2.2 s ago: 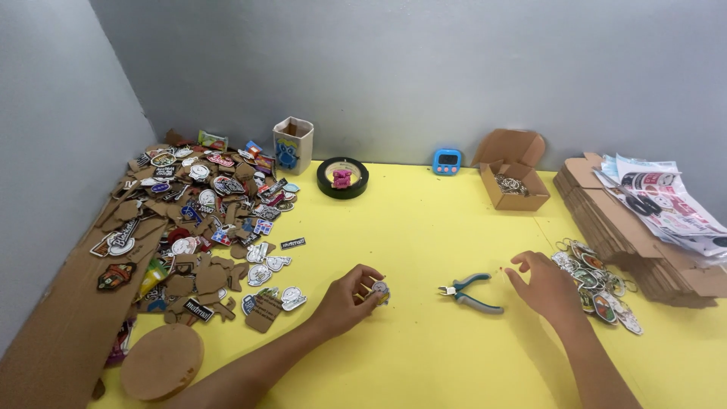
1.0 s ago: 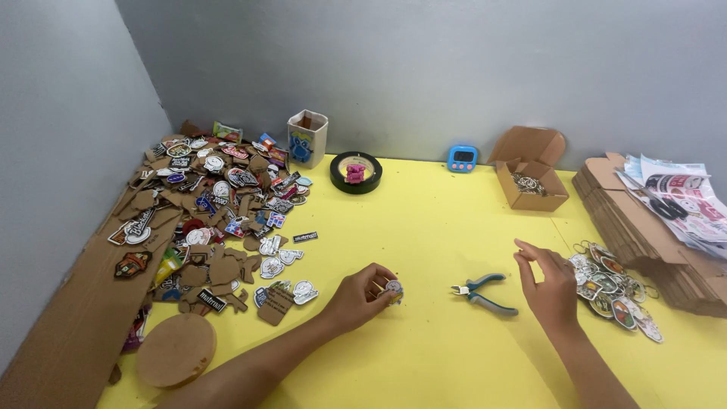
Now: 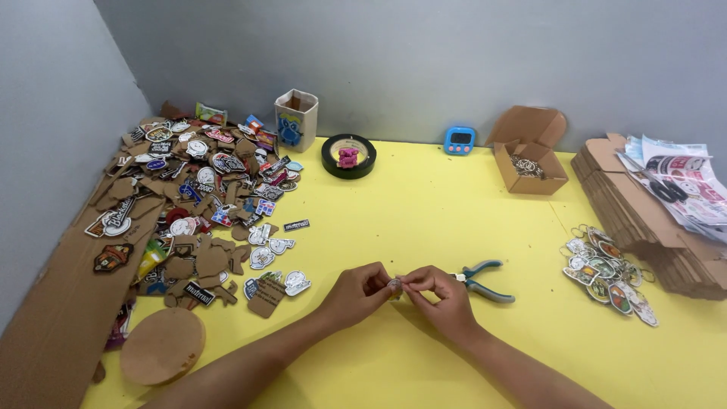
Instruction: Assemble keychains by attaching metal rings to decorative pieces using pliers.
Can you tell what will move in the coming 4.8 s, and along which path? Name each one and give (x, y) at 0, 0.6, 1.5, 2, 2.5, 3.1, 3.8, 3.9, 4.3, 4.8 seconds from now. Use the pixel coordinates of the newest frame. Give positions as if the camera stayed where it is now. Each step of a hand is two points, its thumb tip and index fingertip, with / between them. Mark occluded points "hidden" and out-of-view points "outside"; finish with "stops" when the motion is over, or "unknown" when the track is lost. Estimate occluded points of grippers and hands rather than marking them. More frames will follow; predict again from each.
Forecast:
right hand: (407, 289)/(411, 296) (408, 289)/(412, 296) (405, 290)/(410, 300) (396, 290)/(401, 294) (402, 284)/(397, 279) (393, 292)/(395, 279) (400, 281)/(401, 276) stops

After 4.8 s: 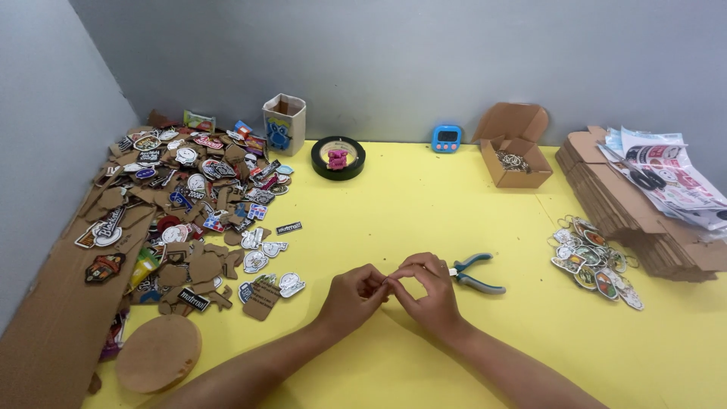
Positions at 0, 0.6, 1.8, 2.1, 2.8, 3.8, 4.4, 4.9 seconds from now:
small grey and dark red charm: (385, 282) (386, 280) (387, 275) (389, 278) (387, 274) (389, 277) (384, 269) (387, 266)
left hand: (392, 285)/(386, 291) (393, 283)/(390, 282) (390, 282)/(384, 280) (393, 282)/(387, 288) (389, 279)/(384, 282) (392, 282)/(387, 287) (386, 273)/(371, 261) (382, 274)/(393, 263)

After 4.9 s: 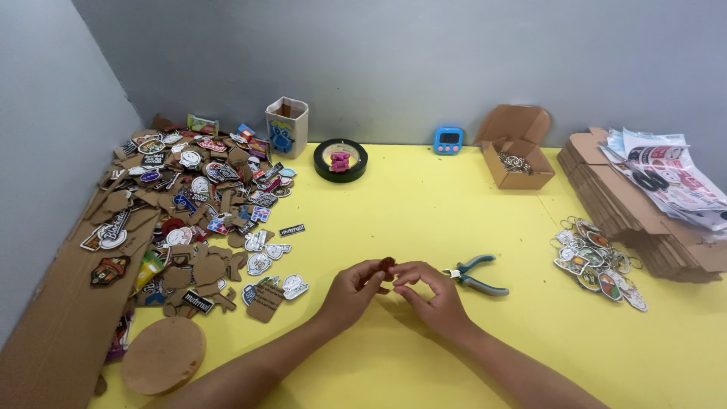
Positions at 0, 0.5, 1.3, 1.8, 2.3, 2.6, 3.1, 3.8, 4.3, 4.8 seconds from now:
small grey and dark red charm: (387, 266) (393, 273) (393, 278) stops
left hand: (382, 274)/(393, 264) (389, 278)/(393, 277) (393, 286)/(388, 287) (392, 286)/(388, 290) (392, 290)/(391, 293) (393, 285)/(388, 288) (395, 288)/(390, 291) stops
right hand: (397, 285)/(396, 288) (405, 283)/(409, 280) (394, 284)/(398, 276) (401, 282)/(404, 286) (396, 284)/(402, 288) (402, 278)/(406, 279) (397, 285)/(402, 283) (397, 279)/(400, 277) stops

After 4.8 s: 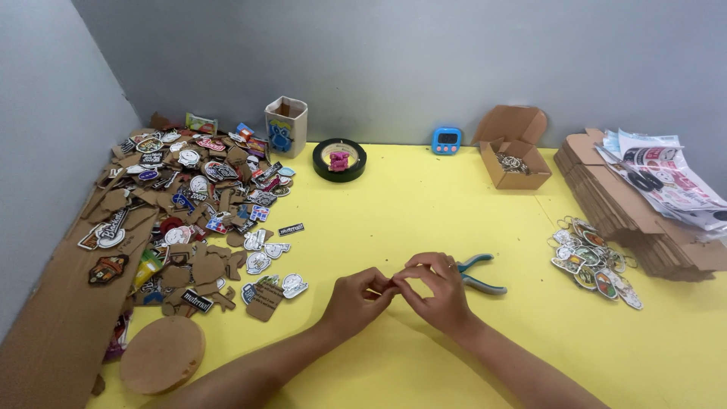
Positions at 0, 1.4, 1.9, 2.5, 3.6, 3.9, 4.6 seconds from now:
small grey and dark red charm: (394, 282) (391, 276) (381, 266) (387, 270) (391, 275) (390, 274) (393, 280)
left hand: (395, 291)/(391, 293) (393, 283)/(388, 287) (378, 264)/(374, 259) (387, 275)/(387, 273) (393, 282)/(391, 284) (393, 279)/(386, 287) (396, 286)/(390, 292)
right hand: (398, 277)/(399, 276) (411, 277)/(409, 277) (396, 294)/(395, 298) (411, 276)/(411, 273) (409, 274)/(411, 277) (399, 282)/(397, 278) (407, 271)/(413, 276)

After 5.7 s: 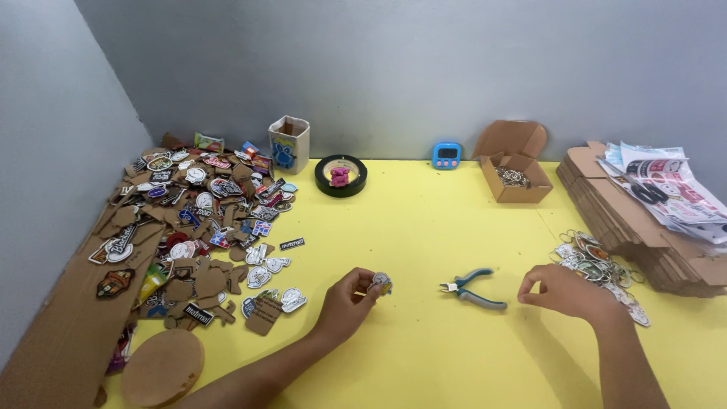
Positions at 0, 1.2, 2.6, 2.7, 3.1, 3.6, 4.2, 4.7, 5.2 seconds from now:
small grey and dark red charm: (382, 283) (390, 311) (390, 307) (390, 307) (390, 305) (393, 305) (394, 305) (394, 319) hidden
metal key ring: hidden hidden (524, 171) (523, 170) (520, 174) (521, 172) (522, 170) (471, 264) (434, 308)
left hand: (379, 287)/(380, 285) (386, 315)/(385, 315) (386, 312)/(384, 310) (386, 311)/(384, 310) (386, 311)/(384, 310) (389, 310)/(386, 309) (391, 311)/(389, 302) (399, 315)/(398, 295) (421, 333)/(423, 321)
right hand: (520, 298)/(524, 306) (531, 180)/(527, 180) (526, 169)/(525, 169) (524, 168)/(526, 167) (523, 169)/(523, 170) (521, 170)/(525, 166) (523, 166)/(528, 164) (471, 258)/(474, 255) (436, 300)/(438, 299)

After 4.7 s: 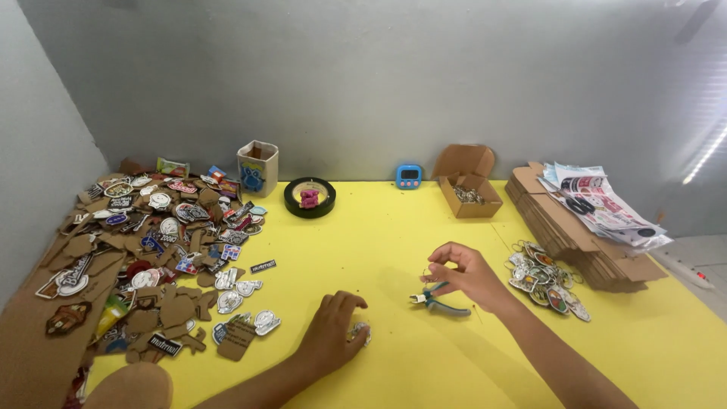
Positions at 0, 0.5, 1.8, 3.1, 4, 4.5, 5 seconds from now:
metal key ring: (429, 274) (397, 319) hidden hidden hidden hidden hidden
metal key ring: hidden hidden hidden (481, 183) (398, 306) (394, 315) (394, 318)
left hand: (365, 328)/(364, 309) (386, 342)/(387, 331) (377, 335)/(384, 332) (373, 336)/(381, 334) (380, 328)/(382, 318) (386, 333)/(393, 336) (387, 328)/(388, 329)
right hand: (429, 268)/(432, 265) (400, 310)/(401, 310) (482, 182)/(474, 181) (479, 186)/(475, 180) (401, 312)/(393, 302) (396, 321)/(389, 311) (393, 321)/(388, 313)

